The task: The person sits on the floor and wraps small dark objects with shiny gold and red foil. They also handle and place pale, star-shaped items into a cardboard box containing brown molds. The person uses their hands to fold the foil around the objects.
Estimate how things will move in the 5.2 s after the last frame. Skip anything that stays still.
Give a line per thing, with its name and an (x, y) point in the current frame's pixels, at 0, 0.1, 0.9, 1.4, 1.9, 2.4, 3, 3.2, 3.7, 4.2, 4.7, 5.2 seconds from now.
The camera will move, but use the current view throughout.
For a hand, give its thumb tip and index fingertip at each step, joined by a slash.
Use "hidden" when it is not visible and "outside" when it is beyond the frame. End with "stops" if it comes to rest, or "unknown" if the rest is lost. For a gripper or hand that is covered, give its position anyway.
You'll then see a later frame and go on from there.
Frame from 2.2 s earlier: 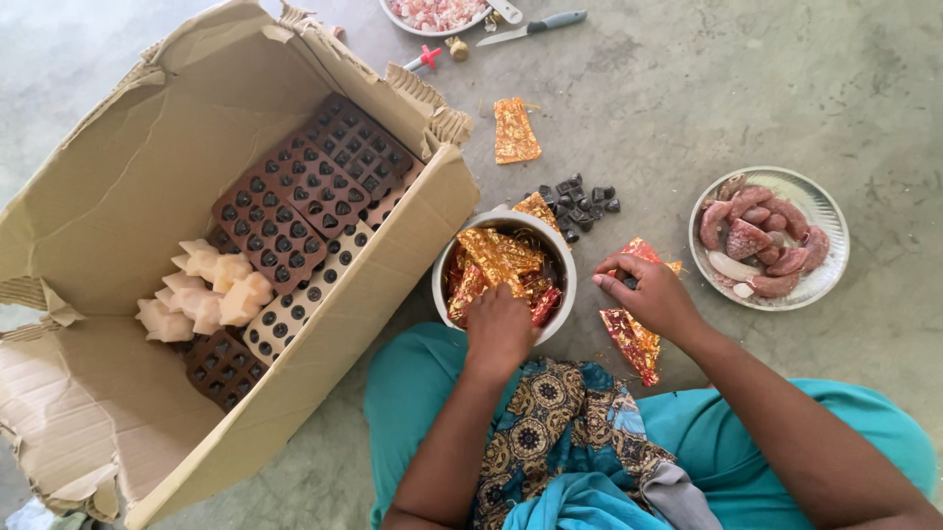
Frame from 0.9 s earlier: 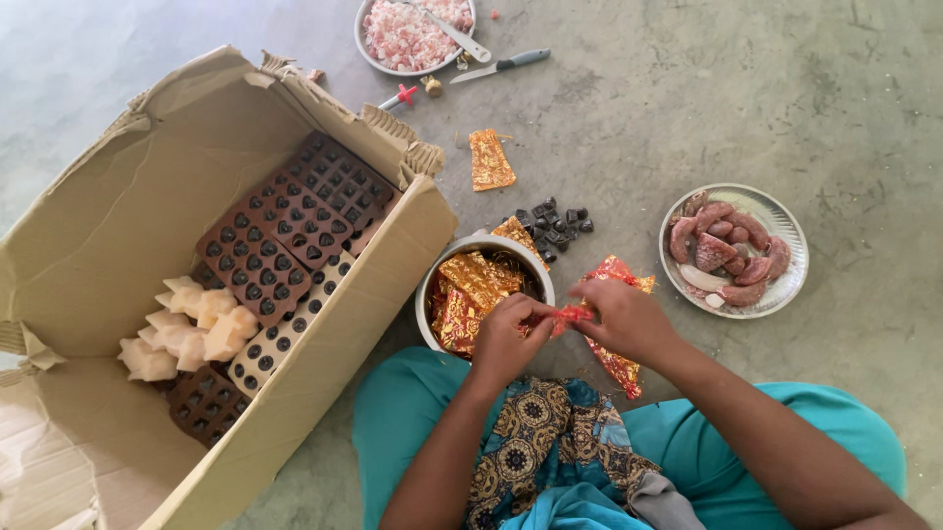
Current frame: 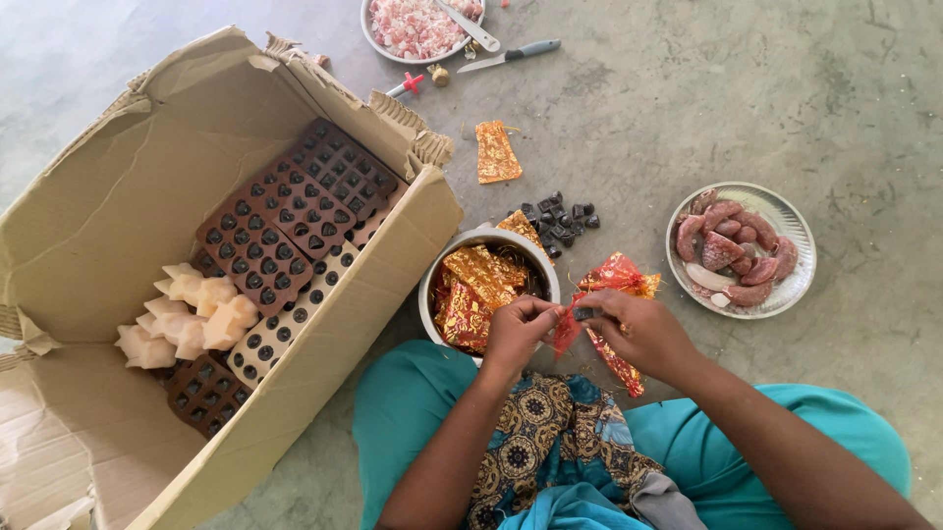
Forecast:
red and gold drawstring pouch: (567, 327) (560, 324) (569, 300) (577, 309) (580, 321) (604, 292) (613, 279) (613, 275) (606, 320) (598, 324) (606, 344) (606, 344)
left hand: (559, 310)/(561, 315) (558, 309)/(560, 312) (557, 307)/(561, 309) (557, 309)/(560, 313) (557, 307)/(561, 313) (566, 320)/(561, 294) (548, 296)/(543, 279) (558, 305)/(556, 289) (572, 333)/(569, 327) (631, 476)/(626, 442) (531, 326)/(548, 307) (504, 323)/(508, 321)
right hand: (588, 326)/(581, 304) (588, 333)/(580, 311) (585, 327)/(576, 316) (593, 321)/(586, 294) (610, 322)/(593, 289) (661, 249)/(654, 262) (701, 204)/(711, 227) (692, 213)/(711, 232) (642, 275)/(672, 280) (621, 284)/(629, 280) (674, 282)/(688, 256) (631, 287)/(641, 258)

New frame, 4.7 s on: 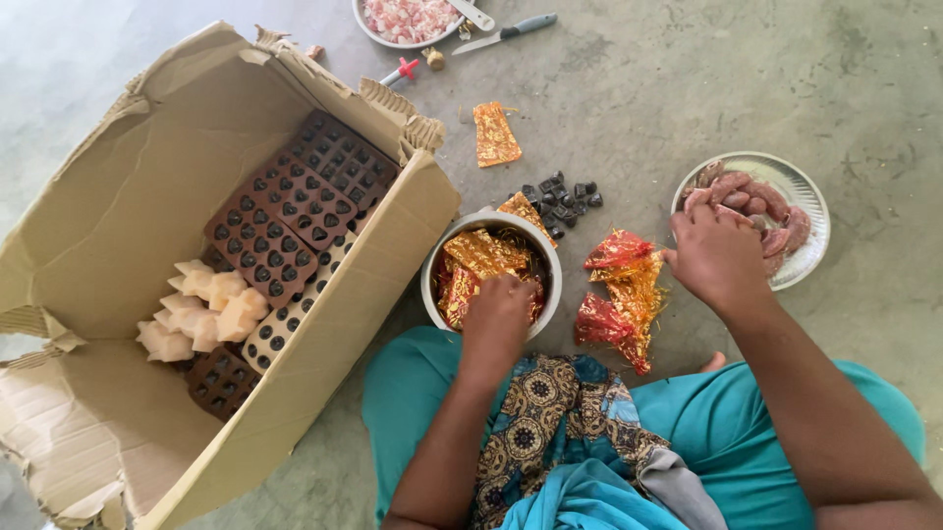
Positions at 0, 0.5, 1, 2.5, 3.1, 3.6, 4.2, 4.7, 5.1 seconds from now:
red and gold drawstring pouch: hidden (521, 305) (544, 309) (531, 275) (541, 277) (554, 282) (566, 268) (546, 275) (545, 277)
left hand: (521, 310)/(537, 290) (497, 308)/(501, 306) (513, 310)/(522, 300) (513, 283)/(516, 275) (516, 289)/(514, 286) (529, 290)/(537, 284) (559, 306)/(560, 282) (526, 288)/(523, 267) (524, 289)/(523, 267)
right hand: (666, 260)/(681, 233) (622, 267)/(632, 236) (604, 261)/(604, 251) (631, 267)/(633, 263) (657, 244)/(669, 225) (585, 298)/(587, 281) (583, 301)/(587, 288) (594, 218)/(591, 194) (595, 212)/(586, 196)

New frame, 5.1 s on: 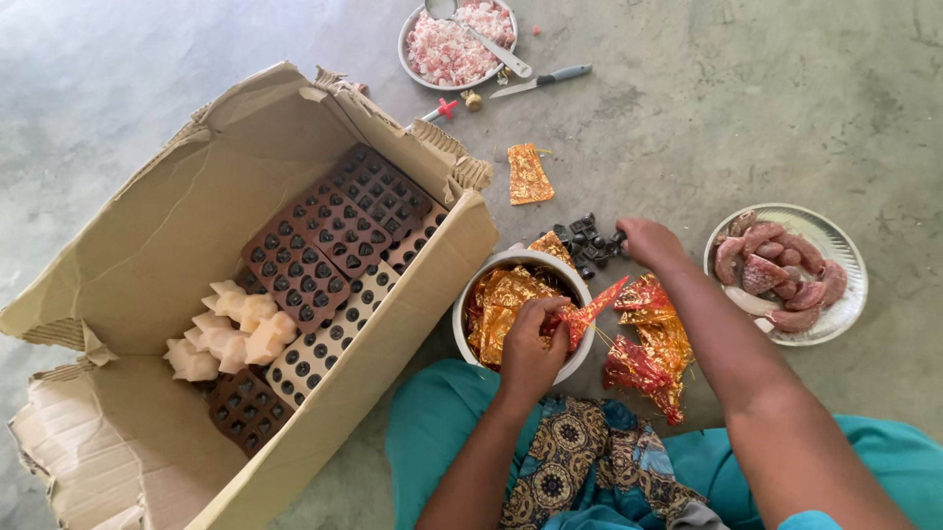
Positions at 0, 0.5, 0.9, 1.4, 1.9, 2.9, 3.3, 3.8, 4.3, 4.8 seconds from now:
red and gold drawstring pouch: (588, 314) (591, 328) (592, 346) (611, 359) (601, 348) (628, 344) (617, 334) (603, 326) (636, 318) (626, 328)
small dark molded piece: (619, 236) (619, 237) (644, 235) (642, 341) (612, 351) hidden hidden hidden hidden hidden
left hand: (566, 324)/(566, 302) (571, 331)/(572, 310) (583, 343)/(585, 337) (600, 347)/(598, 320) (595, 341)/(590, 334) (603, 350)/(597, 321) (566, 325)/(565, 302) (561, 326)/(561, 300) (569, 359)/(581, 328) (645, 432)/(665, 408)
right hand: (629, 245)/(620, 230) (634, 249)/(614, 234) (641, 249)/(640, 235) (655, 357)/(643, 337) (623, 368)/(617, 344) (657, 330)/(647, 317) (697, 308)/(683, 294) (630, 333)/(630, 290) (682, 278)/(671, 272) (700, 299)/(690, 287)

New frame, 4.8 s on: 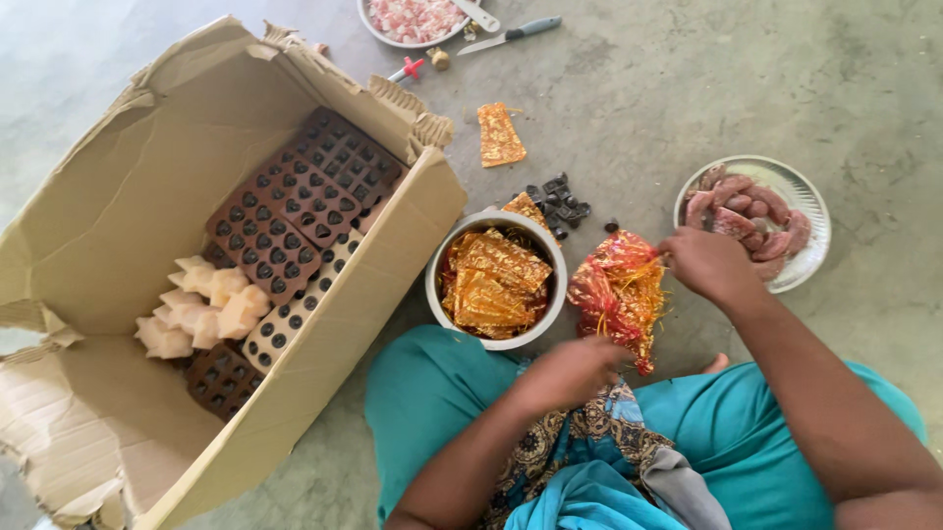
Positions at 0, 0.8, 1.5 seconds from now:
red and gold drawstring pouch: (592, 287) (616, 278) (616, 278)
left hand: (614, 388)/(633, 365) (510, 305)/(510, 301) (535, 290)/(538, 290)
right hand: (668, 261)/(658, 250) (663, 241)/(667, 231) (583, 318)/(578, 290)

